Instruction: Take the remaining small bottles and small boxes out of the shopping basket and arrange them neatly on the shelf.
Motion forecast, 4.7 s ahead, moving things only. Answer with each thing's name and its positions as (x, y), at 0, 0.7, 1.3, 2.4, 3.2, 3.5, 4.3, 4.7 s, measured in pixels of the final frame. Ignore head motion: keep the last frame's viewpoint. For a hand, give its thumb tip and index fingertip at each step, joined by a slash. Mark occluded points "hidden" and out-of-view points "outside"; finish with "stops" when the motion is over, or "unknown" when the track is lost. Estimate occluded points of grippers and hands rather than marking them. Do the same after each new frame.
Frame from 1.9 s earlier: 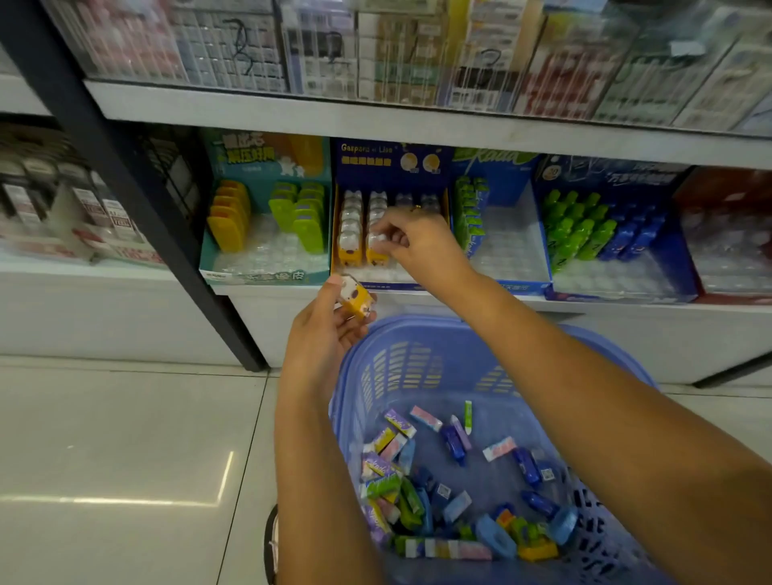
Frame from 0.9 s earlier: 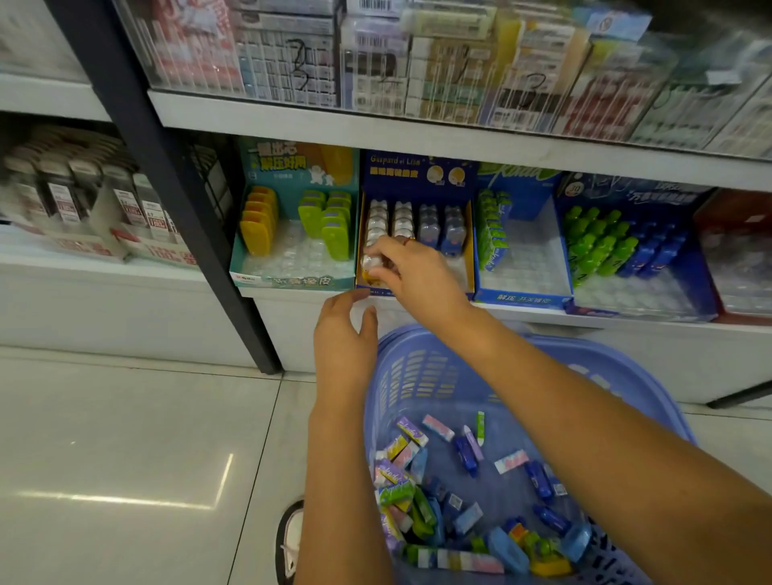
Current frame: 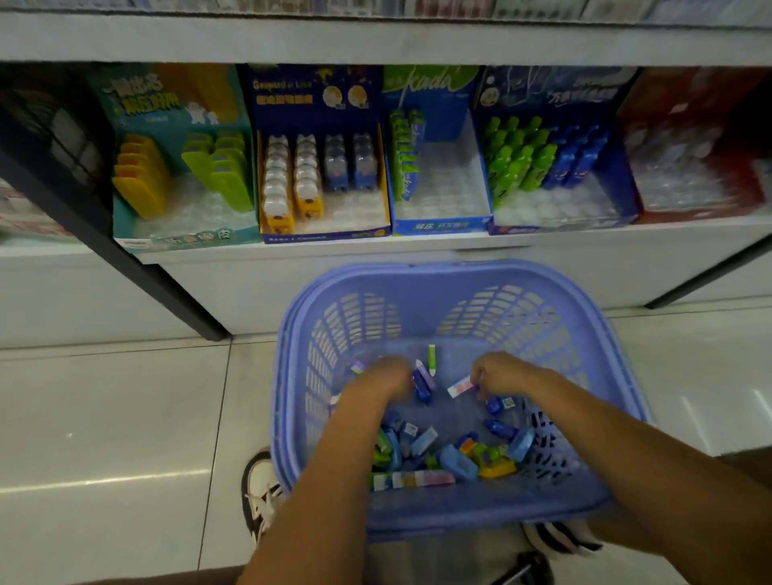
blue eraser with clear cap: hidden hidden (438, 316) (341, 181) stops
blue eraser with clear cap: hidden hidden (405, 309) (313, 243) (331, 223) (353, 211) (367, 183) (367, 184)
left hand: (405, 381)/(403, 381) (382, 411)/(381, 405) (405, 321)/(409, 321) (324, 235)/(320, 259) (341, 233)/(340, 238) (356, 221)/(364, 219) (386, 242)/(365, 208) (406, 293)/(409, 294)
right hand: (483, 393)/(481, 388) (403, 441)/(415, 429) (439, 331)/(424, 311) (344, 176)/(326, 154) (321, 203)/(300, 187) (345, 199)/(332, 183) (364, 177)/(368, 162) (425, 270)/(438, 272)

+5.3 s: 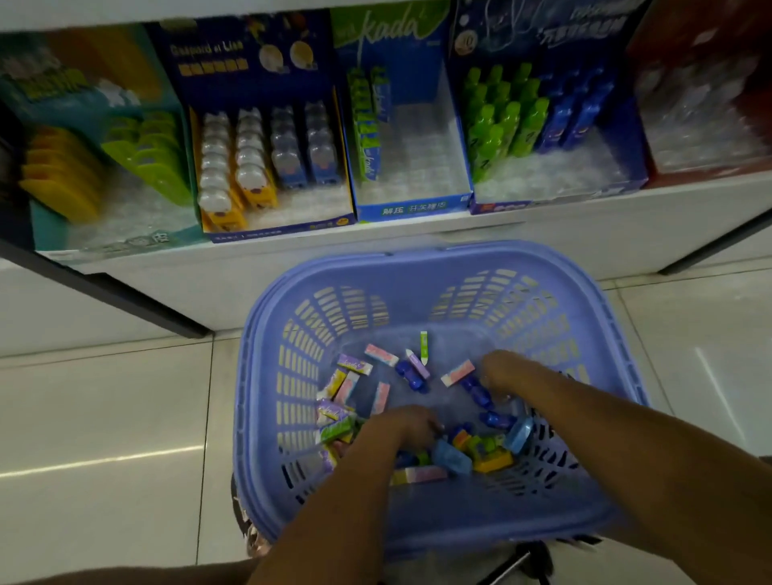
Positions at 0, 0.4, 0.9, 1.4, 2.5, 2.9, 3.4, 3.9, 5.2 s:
blue eraser with clear cap: hidden hidden (416, 337) (348, 256) (302, 196) (289, 169) (291, 184) stops
small green bottle: hidden hidden (460, 422) (431, 113) hidden hidden hidden hidden hidden
small blue Pepsi bottle: (478, 392) (478, 392) (478, 392) (478, 392) (478, 392) (478, 392) (478, 392) (478, 392) (547, 223)
small blue Pepsi bottle: (411, 376) (411, 376) (411, 376) (411, 376) (411, 376) (411, 376) (411, 376) (411, 376) (473, 276)
left hand: (430, 440)/(434, 432) (439, 396)/(432, 395) (426, 309)/(419, 341) (347, 209)/(345, 253) (308, 211)/(292, 186) (307, 218)/(270, 181) (321, 245)/(292, 204) (381, 323)/(383, 333) (482, 287)/(467, 283)
right hand: (485, 385)/(497, 391) (462, 399)/(465, 397) (465, 414)/(476, 409) (435, 113)/(438, 91) (304, 147)/(325, 151) (293, 155)/(291, 136) (289, 182)/(286, 161) (412, 322)/(418, 321) (535, 224)/(528, 197)

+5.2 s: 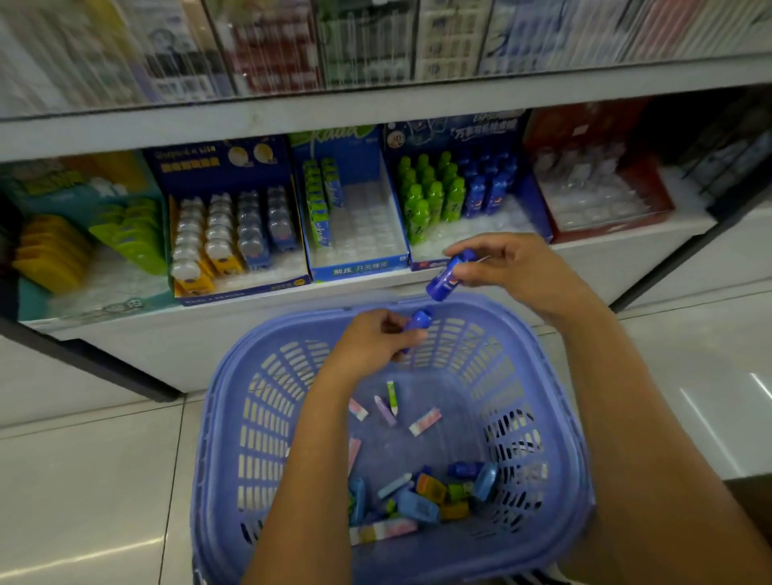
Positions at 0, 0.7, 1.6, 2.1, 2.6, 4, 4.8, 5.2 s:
small blue Pepsi bottle: (450, 276) (518, 185) hidden hidden hidden (516, 189) stops
small blue Pepsi bottle: (416, 323) (440, 261) (431, 247) (454, 225) (481, 202) (482, 213) stops
small blue Pepsi bottle: (466, 470) (466, 470) (466, 470) (466, 470) (466, 470) (453, 453) (455, 362) (461, 340)
left hand: (424, 333)/(412, 330) (447, 267)/(440, 267) (445, 258)/(425, 241) (464, 236)/(450, 216) (472, 276)/(459, 231) (408, 463)/(409, 463) (436, 492)/(420, 476) (436, 420)/(434, 422)
right hand: (454, 277)/(446, 256) (515, 189)/(514, 164) (432, 216)/(436, 228) (458, 213)/(458, 203) (483, 199)/(484, 183) (459, 459)/(474, 464) (458, 355)/(448, 348) (471, 339)/(455, 321)

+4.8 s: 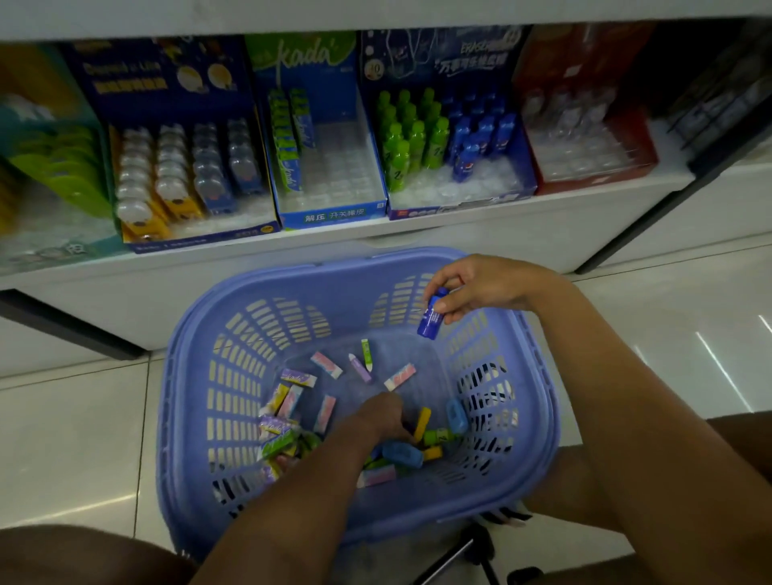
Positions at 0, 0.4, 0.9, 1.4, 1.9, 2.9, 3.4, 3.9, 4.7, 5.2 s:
small blue Pepsi bottle: (433, 315) (440, 292) (484, 239) (495, 198) (501, 146) (490, 154) stops
small blue Pepsi bottle: hidden (415, 381) (439, 269) (448, 223) (430, 236) (436, 195) (458, 178) (521, 140) (510, 151) (511, 151)
left hand: (411, 440)/(396, 426) (412, 373)/(410, 376) (466, 239)/(467, 260) (474, 214)/(475, 233) (419, 206)/(458, 218) (449, 200)/(434, 166) (470, 192)/(457, 172) (467, 235)/(455, 179) (463, 239)/(454, 185) (387, 435)/(395, 429)
right hand: (436, 308)/(426, 301) (450, 291)/(434, 273) (496, 249)/(476, 225) (493, 196)/(488, 185) (507, 151)/(506, 123) (426, 192)/(436, 198) (460, 169)/(464, 160) (523, 138)/(531, 127) (508, 150)/(520, 134) (436, 411)/(432, 398)

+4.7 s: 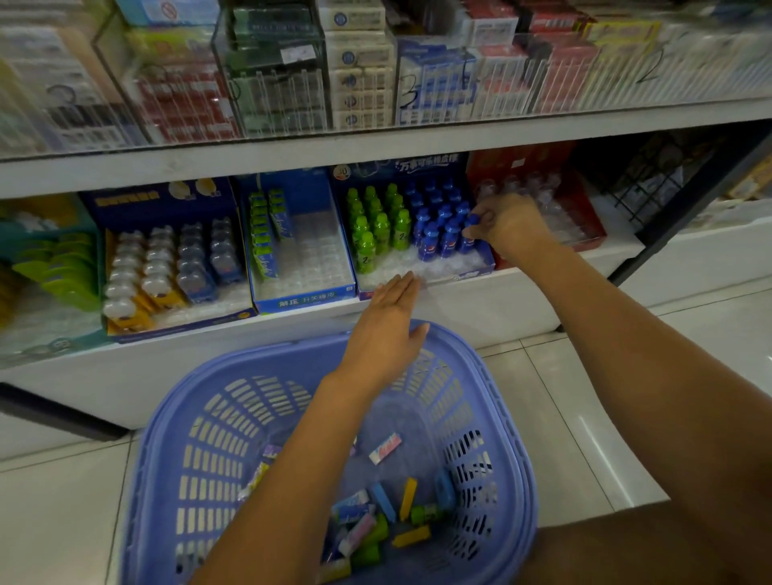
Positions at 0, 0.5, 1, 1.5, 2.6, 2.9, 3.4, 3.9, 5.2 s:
small green bottle: (426, 514) (426, 514) (426, 514) (373, 446) (379, 378) (376, 341) (381, 295) (391, 240) (387, 246)
flat green eraser case: hidden hidden hidden hidden (338, 443) (331, 373) (342, 318) (349, 324) (247, 321)
left hand: (427, 317)/(416, 267) (368, 517)/(378, 509) (330, 490)/(340, 479) (285, 549)/(300, 512) (336, 442)/(330, 443) (350, 343)/(359, 363) (365, 307)/(372, 321) (336, 287)/(374, 312) (231, 316)/(253, 311)
right hand: (466, 232)/(476, 218) (417, 489)/(414, 472) (429, 503)/(428, 500) (372, 447)/(390, 454) (383, 373)/(379, 365) (379, 334)/(375, 326) (378, 292)/(374, 282) (384, 236)/(390, 218) (248, 335)/(215, 313)

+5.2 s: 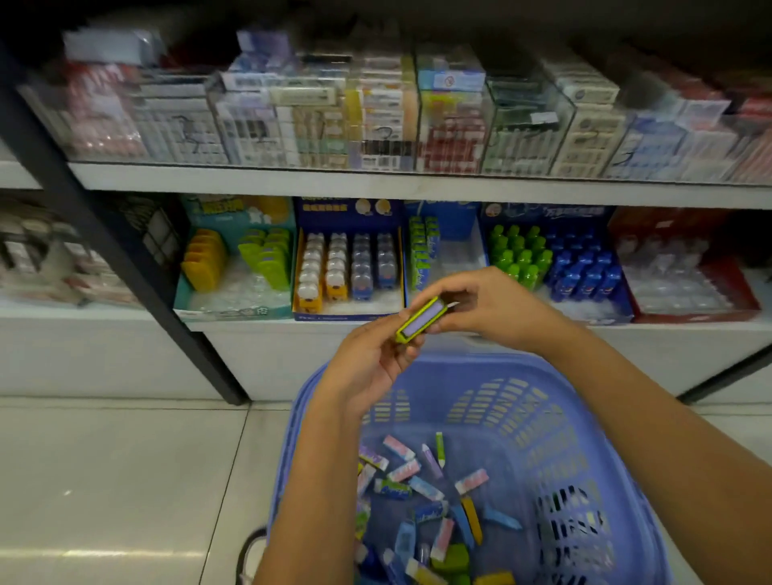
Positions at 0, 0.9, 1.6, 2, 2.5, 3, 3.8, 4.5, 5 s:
flat green eraser case: (423, 320) (250, 267) stops
green and blue Kada box: (440, 449) (440, 449) (440, 449) (440, 449) (440, 449) (446, 457) (448, 377) (447, 238) (435, 248)
green and blue Kada box: (393, 489) (393, 489) (393, 489) (393, 489) (393, 489) (397, 454) (403, 390) (393, 331) (417, 332)
left hand: (405, 313)/(422, 313) (273, 320)/(258, 294) (273, 311)/(264, 292) (269, 310)/(261, 291) (393, 435)/(394, 440) (391, 487)/(394, 464) (404, 397)/(397, 403) (391, 327)/(394, 324) (413, 333)/(415, 320)
right hand: (428, 331)/(409, 307) (248, 266)/(246, 250) (247, 256)/(250, 243) (258, 263)/(250, 236) (456, 440)/(454, 429) (442, 444)/(437, 425) (455, 377)/(454, 363) (459, 232)/(457, 224) (438, 244)/(437, 237)

